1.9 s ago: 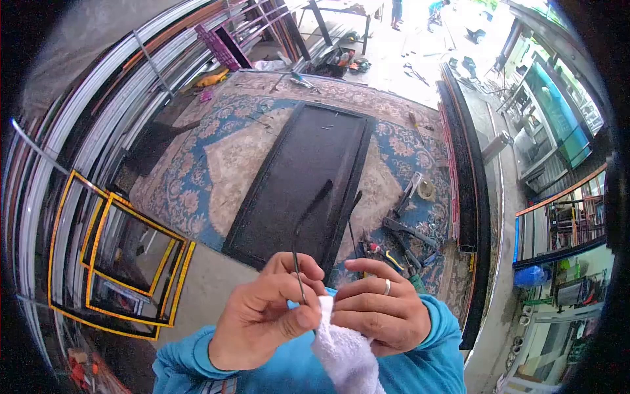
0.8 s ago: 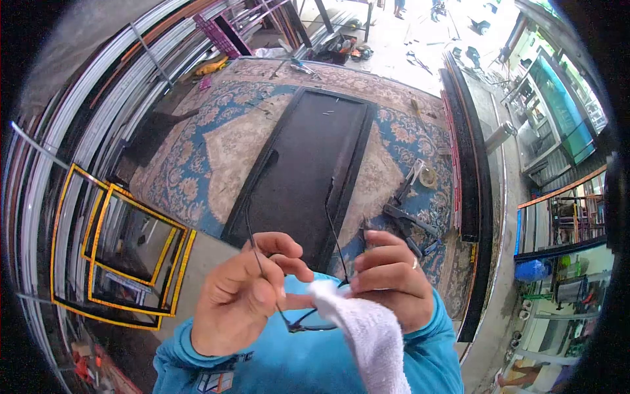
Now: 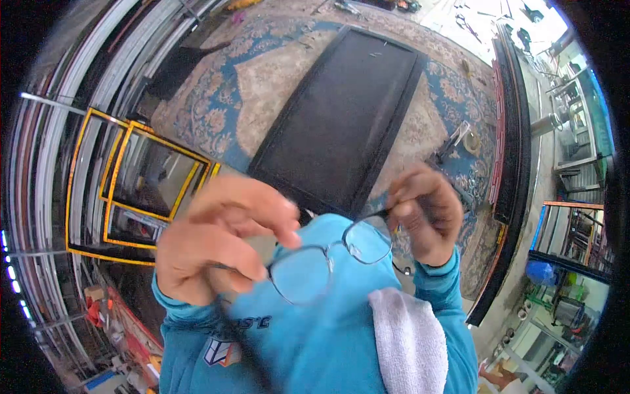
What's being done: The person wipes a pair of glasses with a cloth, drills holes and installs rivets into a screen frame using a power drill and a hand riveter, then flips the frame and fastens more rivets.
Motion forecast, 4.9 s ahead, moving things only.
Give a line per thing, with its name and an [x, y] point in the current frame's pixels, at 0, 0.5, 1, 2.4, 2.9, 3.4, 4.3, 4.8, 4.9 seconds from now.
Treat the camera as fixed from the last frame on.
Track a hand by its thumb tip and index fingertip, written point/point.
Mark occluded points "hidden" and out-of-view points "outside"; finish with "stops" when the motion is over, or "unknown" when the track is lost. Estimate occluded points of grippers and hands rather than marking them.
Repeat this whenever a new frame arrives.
black-rimmed glasses: [333, 254] [291, 243] hidden hidden hidden hidden hidden hidden hidden
black hand riveter: [444, 183] [444, 183] [444, 183] [442, 179] [439, 155] [319, 188] [307, 186] stops
left hand: [250, 291]/[265, 275] [196, 265]/[203, 235] [114, 329]/[105, 309] [304, 223]/[300, 210] [284, 228]/[280, 219] [288, 194]/[282, 197] [291, 189]/[278, 195] [296, 174]/[283, 192] [295, 174]/[280, 191]
right hand: [400, 207]/[399, 196] [387, 241]/[386, 220] [471, 363]/[490, 365] [438, 190]/[455, 173] [445, 169]/[447, 148] [315, 195]/[316, 177] [303, 191]/[311, 182] stops

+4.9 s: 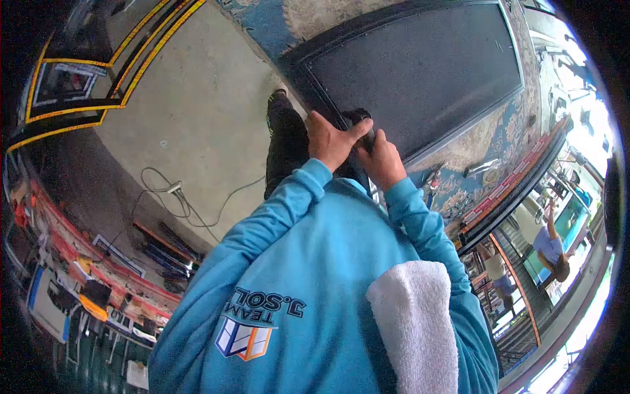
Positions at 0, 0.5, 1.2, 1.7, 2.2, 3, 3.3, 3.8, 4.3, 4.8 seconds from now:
black hand riveter: [366, 138] [362, 139] [366, 150] [362, 145] [368, 164] [355, 150] [368, 160] [352, 149] [364, 152] [354, 151]
left hand: [370, 124]/[319, 114] [365, 124]/[313, 117] [368, 125]/[313, 116] [349, 126]/[339, 136] [348, 112]/[363, 128] [351, 112]/[367, 129] [341, 105]/[356, 119] [344, 112]/[362, 128] stops
right hand: [360, 147]/[375, 142] [356, 147]/[372, 140] [369, 194]/[364, 177] [365, 179]/[368, 177] [389, 207]/[398, 196] [361, 189]/[365, 177] [424, 207]/[405, 204] [351, 186]/[356, 179] [388, 199]/[390, 192] [357, 189]/[362, 181]

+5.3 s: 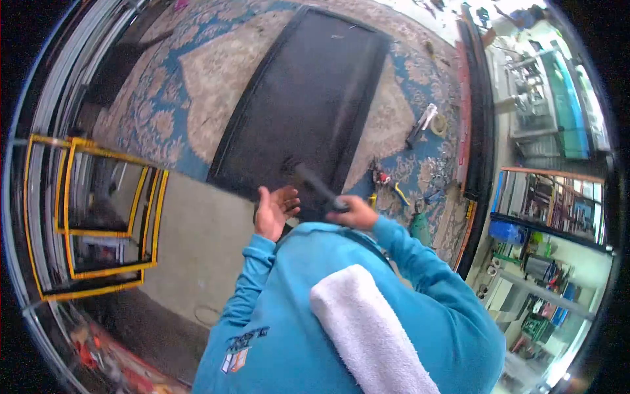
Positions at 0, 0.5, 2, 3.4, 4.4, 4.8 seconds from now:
black hand riveter: [320, 189] [394, 135] stops
green power drill: [420, 227] [420, 227] [415, 236] [282, 185] [275, 184] [275, 183]
left hand: [261, 188]/[290, 188] [273, 216]/[261, 216] [273, 190]/[254, 199] [282, 200]/[263, 204] stops
right hand: [329, 218]/[331, 212] [392, 154]/[405, 144] [419, 238]/[415, 233] [295, 202]/[307, 185] [290, 201]/[302, 183] [290, 201]/[301, 183]

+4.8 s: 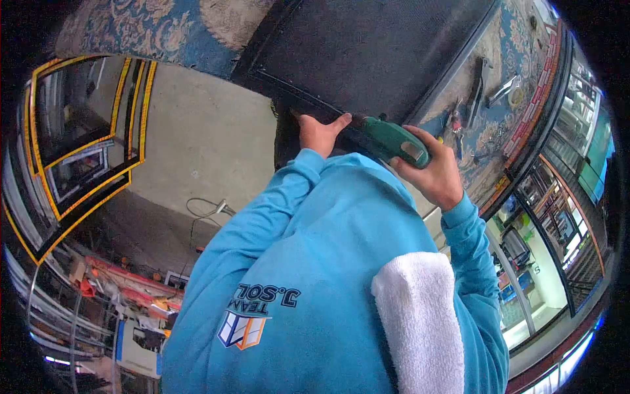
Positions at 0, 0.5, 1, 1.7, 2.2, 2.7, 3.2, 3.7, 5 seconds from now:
green power drill: [394, 141] [390, 139] [381, 140] [361, 148] [354, 146] [355, 150] [364, 181] [498, 224] [491, 243]
left hand: [350, 117]/[311, 115] [349, 117]/[309, 115] [338, 103]/[315, 109] [337, 108]/[310, 109] [337, 111]/[304, 105] [335, 104]/[310, 106] [335, 105]/[309, 110] [329, 105]/[308, 112] [297, 149]/[288, 143]
right hand: [396, 163]/[407, 131] [396, 163]/[405, 131] [387, 158]/[397, 127] [388, 155]/[395, 122] [379, 155]/[387, 121] [381, 153]/[392, 121] [391, 162]/[400, 130] [498, 208]/[489, 197] [487, 135]/[490, 128]

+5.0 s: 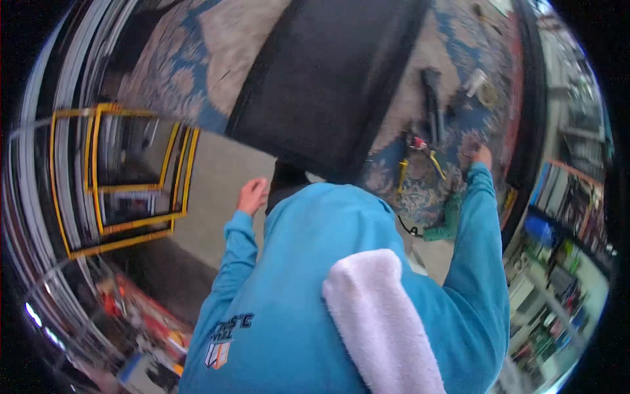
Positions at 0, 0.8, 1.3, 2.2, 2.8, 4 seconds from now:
black hand riveter: [433, 103] [433, 103] [431, 95] [462, 155] [373, 156] [337, 149]
left hand: [264, 180]/[264, 180] [360, 140]/[359, 134] [317, 153]/[320, 146] [301, 150]/[302, 144] [301, 125]/[307, 123] [271, 149]/[277, 148]
right hand: [473, 149]/[475, 141] [413, 131]/[413, 129] [416, 100]/[436, 93] [463, 172]/[472, 168] [381, 188]/[367, 169] [320, 167]/[322, 152]

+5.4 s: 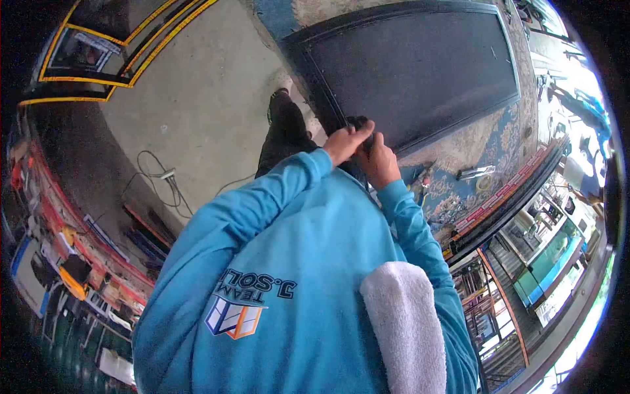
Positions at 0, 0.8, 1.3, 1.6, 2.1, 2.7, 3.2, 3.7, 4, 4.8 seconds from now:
black hand riveter: [366, 143] [367, 138] [362, 137] [360, 135] [368, 138] [364, 154] [370, 158] stops
left hand: [370, 123]/[364, 135] [377, 122]/[370, 133] [372, 130]/[370, 130] [369, 116]/[367, 125] [380, 128]/[373, 135] [367, 116]/[371, 133] [358, 110]/[367, 130] [362, 115]/[366, 135] [357, 112]/[363, 132] [357, 110]/[363, 129]
right hand: [359, 149]/[374, 143] [359, 146]/[374, 141] [357, 147]/[372, 138] [359, 143]/[371, 136] [361, 156]/[371, 134] [352, 183]/[357, 186] [366, 194]/[368, 191] [361, 194]/[370, 191] [360, 198]/[361, 187] [361, 193]/[361, 187]

